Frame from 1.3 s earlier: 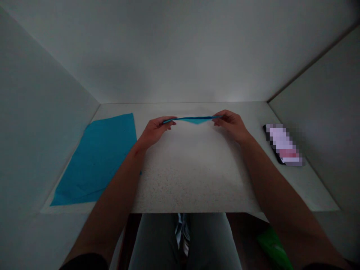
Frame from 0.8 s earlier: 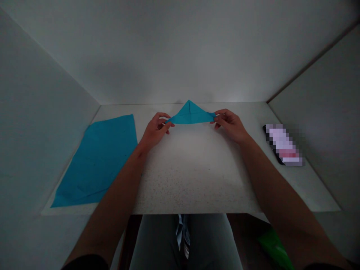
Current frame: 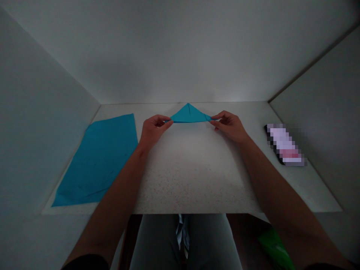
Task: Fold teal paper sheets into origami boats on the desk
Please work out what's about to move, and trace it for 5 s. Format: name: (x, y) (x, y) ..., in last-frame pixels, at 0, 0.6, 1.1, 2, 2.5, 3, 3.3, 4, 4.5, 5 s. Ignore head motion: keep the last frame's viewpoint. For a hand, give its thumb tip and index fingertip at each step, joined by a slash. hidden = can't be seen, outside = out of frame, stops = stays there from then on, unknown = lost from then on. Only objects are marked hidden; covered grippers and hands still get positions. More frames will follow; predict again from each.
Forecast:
teal origami paper boat: (189, 115) (194, 124) (191, 134) (191, 138) (194, 133) (198, 124) (197, 126) (192, 123) (192, 133) (191, 135)
left hand: (173, 122)/(170, 121) (180, 132)/(176, 123) (184, 137)/(182, 124) (180, 134)/(179, 130) (180, 131)/(177, 132) (180, 127)/(180, 120) (185, 131)/(185, 129) (182, 129)/(181, 122) (192, 145)/(190, 132) (187, 141)/(191, 123)
right hand: (210, 123)/(213, 121) (208, 123)/(210, 120) (200, 136)/(195, 129) (202, 137)/(204, 133) (204, 129)/(207, 127) (209, 120)/(211, 120) (206, 121)/(203, 118) (205, 128)/(202, 119) (197, 130)/(196, 118) (191, 138)/(190, 117)

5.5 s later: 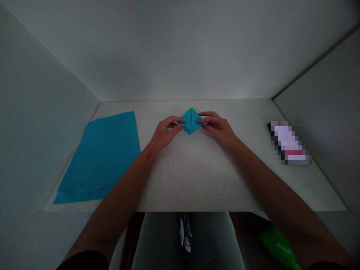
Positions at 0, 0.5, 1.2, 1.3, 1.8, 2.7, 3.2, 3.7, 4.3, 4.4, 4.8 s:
teal origami paper boat: (191, 121) (191, 123) (195, 121) (194, 123) (196, 125) (191, 113) (189, 124) (187, 123) (181, 122) (181, 122) (182, 119)
left hand: (183, 125)/(184, 123) (185, 125)/(184, 122) (184, 121)/(183, 120) (185, 122)/(182, 122) (187, 127)/(184, 124) (172, 111)/(169, 114) (187, 125)/(183, 127) (170, 110)/(174, 114) (156, 106)/(166, 115) (157, 106)/(165, 116) (153, 105)/(165, 111)
right hand: (201, 126)/(198, 123) (199, 125)/(199, 126) (205, 117)/(203, 121) (204, 118)/(202, 123) (204, 119)/(198, 120) (208, 115)/(210, 117) (198, 130)/(201, 127) (204, 121)/(203, 134) (199, 130)/(196, 119) (199, 131)/(195, 120) (200, 131)/(195, 130)

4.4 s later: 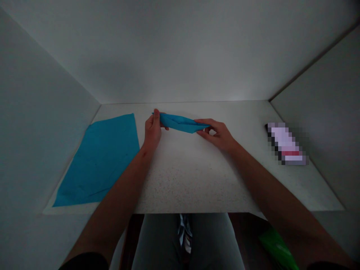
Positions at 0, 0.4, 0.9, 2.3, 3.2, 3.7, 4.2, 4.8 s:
teal origami paper boat: (180, 124) (181, 121) (242, 102) (240, 107) stops
teal paper sheet: (102, 160) (102, 160) (102, 160) (102, 157) (185, 192) (190, 184) (185, 173) (184, 160)
left hand: (157, 108)/(165, 118) (153, 108)/(165, 114) (163, 112)/(169, 117) (116, 181)/(122, 176) (202, 237)/(205, 234) (188, 261)/(196, 232) (185, 196)/(186, 175) (185, 173)/(182, 152)
right hand: (198, 133)/(194, 122) (199, 133)/(194, 132) (237, 122)/(235, 119) (225, 124)/(233, 112) (216, 224)/(206, 201) (215, 186)/(218, 193) (192, 185)/(189, 164) (177, 170)/(181, 151)

